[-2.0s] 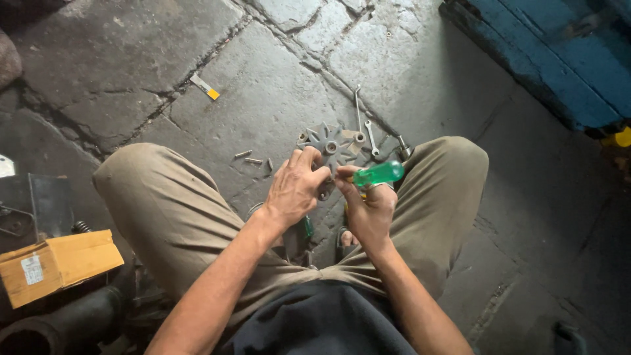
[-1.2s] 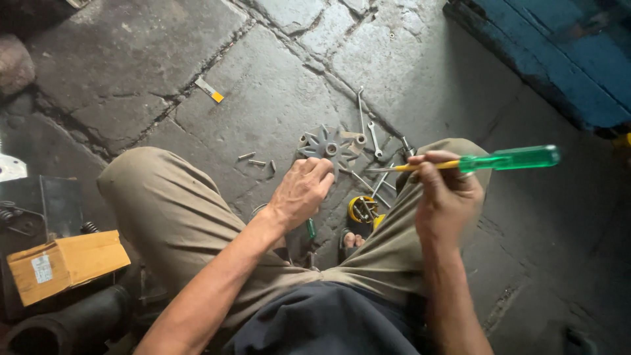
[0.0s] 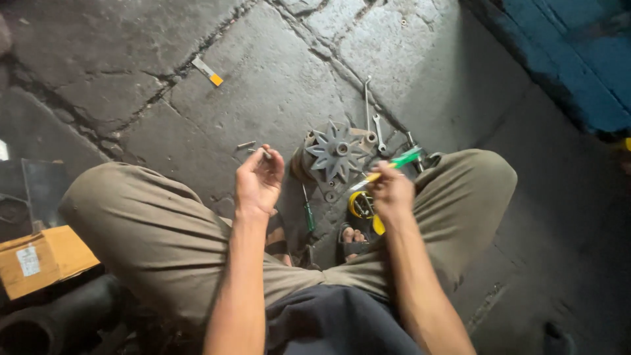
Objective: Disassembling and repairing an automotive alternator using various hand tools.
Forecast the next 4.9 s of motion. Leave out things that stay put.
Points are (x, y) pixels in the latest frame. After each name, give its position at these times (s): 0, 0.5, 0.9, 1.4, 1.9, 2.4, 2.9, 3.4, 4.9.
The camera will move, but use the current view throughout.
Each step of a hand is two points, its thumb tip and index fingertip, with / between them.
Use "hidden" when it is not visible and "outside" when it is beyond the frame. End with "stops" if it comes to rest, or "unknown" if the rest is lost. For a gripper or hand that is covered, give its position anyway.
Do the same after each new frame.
green-handled screwdriver with yellow shaft: (388, 168) (372, 179) (356, 189) (339, 200) stops
steel bolt: (266, 154) (261, 154) (257, 154) stops
alternator with fan: (328, 158) (328, 158) (328, 158) (328, 158) (341, 150) (329, 161) (358, 143) (333, 166) (349, 153)
left hand: (259, 151)/(264, 149) (250, 172)/(251, 170) (241, 171)/(247, 170) (282, 117)/(282, 113) (360, 174)/(349, 117) (356, 155)/(338, 130) (361, 96)/(352, 95) (348, 123)/(350, 140) (368, 179)/(313, 146)
right hand: (382, 165)/(380, 167) (337, 183)/(340, 186) (341, 201)/(348, 202) (519, 173)/(505, 168) (502, 177)/(484, 171) (346, 140)/(340, 149) (386, 129)/(382, 97) (365, 179)/(363, 141) (373, 177)/(380, 144)

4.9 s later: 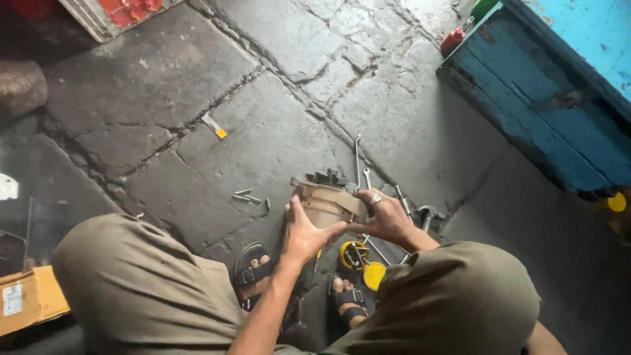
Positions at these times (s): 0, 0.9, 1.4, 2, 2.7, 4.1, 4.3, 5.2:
alternator with fan: (326, 202) (319, 209) (318, 204) (320, 190) (332, 197) (332, 198) (333, 198) (337, 199)
steel claw hammer: (426, 221) (428, 233) (434, 240) (516, 174) (367, 279) (377, 244) (379, 265) (376, 278)
left hand: (344, 228)/(293, 193) (338, 231)/(290, 195) (332, 231)/(293, 186) (333, 221)/(287, 178) (314, 196)/(300, 184) (343, 232)/(300, 187) (346, 232)/(301, 187) (349, 232)/(305, 190)
right hand: (350, 226)/(356, 194) (413, 246)/(422, 253) (427, 253)/(431, 255) (512, 201)/(512, 180) (386, 292)/(378, 273) (401, 255)/(398, 249) (402, 262)/(397, 254) (402, 272)/(390, 263)

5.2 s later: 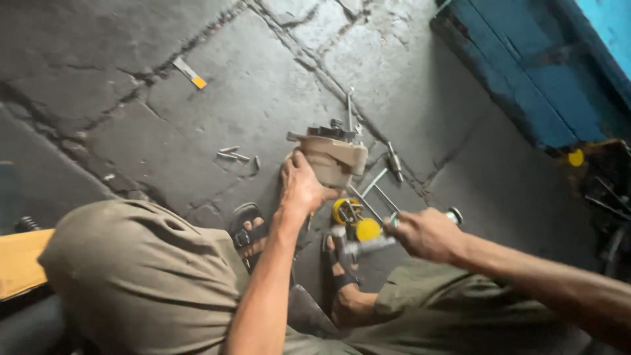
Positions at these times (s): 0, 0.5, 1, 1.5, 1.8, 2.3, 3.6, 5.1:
steel claw hammer: (378, 242) (386, 216) (381, 253) (386, 235) (382, 250) (388, 222) (386, 231) (471, 205)
left hand: (344, 195)/(296, 149) (343, 191)/(301, 151) (344, 194)/(300, 154) (346, 195)/(303, 152) (347, 196)/(301, 152) (348, 193)/(301, 150) (347, 191)/(303, 151) (291, 131)/(285, 137)
right hand: (399, 234)/(387, 225) (402, 213)/(404, 209) (397, 239)/(390, 234) (402, 235)/(387, 229) (400, 234)/(390, 225) (400, 224)/(394, 222) (407, 208)/(409, 214) (454, 236)/(469, 243)

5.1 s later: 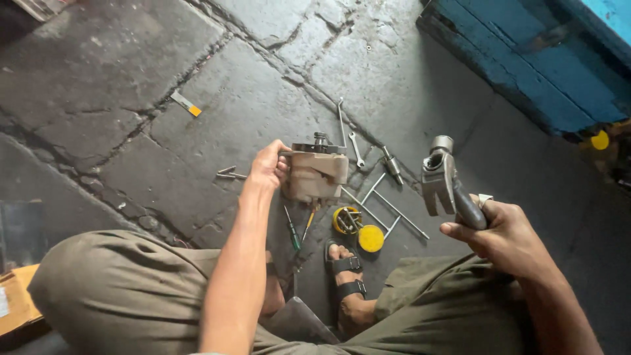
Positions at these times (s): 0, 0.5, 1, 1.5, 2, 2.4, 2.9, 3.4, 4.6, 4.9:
alternator with fan: (315, 173) (310, 166) (299, 161) (301, 168) (290, 176) (289, 177) (293, 166) (306, 169) (310, 160) (303, 160)
steel claw hammer: (456, 195) (453, 209) (439, 216) (441, 191) (353, 171) (334, 175) (345, 163) (354, 168) (348, 167) (376, 180)
left hand: (286, 147)/(281, 153) (293, 152)/(291, 158) (327, 146)/(321, 155) (340, 167)/(326, 166) (244, 146)/(248, 153) (255, 147)/(274, 171) (256, 149)/(266, 148) (322, 177)/(282, 145) (320, 190)/(282, 136) (319, 188)/(280, 140)
right hand: (443, 227)/(461, 232) (450, 236)/(460, 240) (441, 242)/(457, 243) (433, 222)/(448, 225) (339, 167)/(338, 191) (315, 176)/(325, 191) (333, 172)/(338, 186) (343, 165)/(346, 177) (342, 168)/(341, 176) (372, 194)/(377, 188)

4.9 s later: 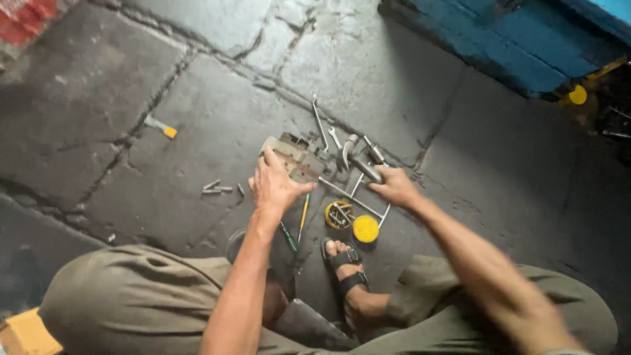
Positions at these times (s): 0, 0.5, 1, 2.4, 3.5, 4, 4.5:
steel claw hammer: (368, 171) (368, 204) (358, 201) (371, 204) (383, 194) (368, 229) (345, 183)
left hand: (314, 188)/(267, 148) (318, 188)/(274, 156) (316, 184)/(273, 153) (323, 192)/(280, 156) (325, 190)/(286, 157) (323, 188)/(273, 156) (328, 190)/(279, 161)
right hand: (366, 185)/(371, 178) (372, 215)/(374, 213) (375, 208)/(378, 204) (386, 208)/(387, 203) (393, 204)/(395, 204) (381, 237)/(375, 227) (350, 197)/(363, 192)

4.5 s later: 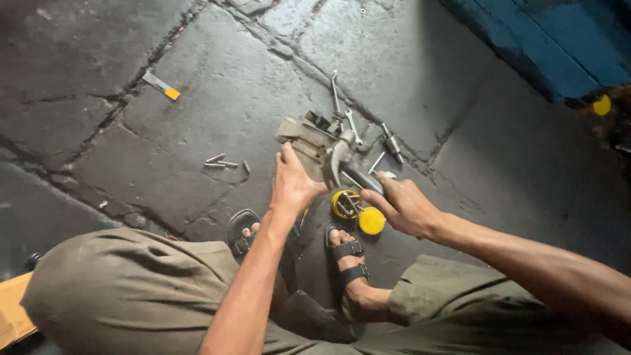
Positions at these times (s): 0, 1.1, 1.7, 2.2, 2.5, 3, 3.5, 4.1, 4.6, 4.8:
alternator with fan: (312, 149) (317, 157) (320, 151) (315, 156) (318, 164) (310, 161) (322, 165) (315, 169) stops
steel claw hammer: (360, 178) (297, 203) (454, 179) (471, 195) (471, 196) (486, 191) (488, 194) (386, 182) (379, 186) (478, 120)
left hand: (338, 183)/(288, 143) (326, 190)/(288, 173) (347, 179)/(299, 132) (312, 191)/(308, 129) (287, 177)/(336, 142) (350, 152)/(329, 135) (351, 159)/(309, 112) (342, 155)/(309, 122) (345, 165)/(319, 129) (346, 161)/(318, 127)
right hand: (364, 195)/(376, 190) (315, 228)/(317, 204) (458, 190)/(457, 193) (475, 223)/(462, 211) (477, 221)/(458, 211) (491, 211)/(467, 205) (503, 214)/(468, 210) (390, 163)/(382, 174) (393, 170)/(395, 188) (469, 118)/(456, 132)

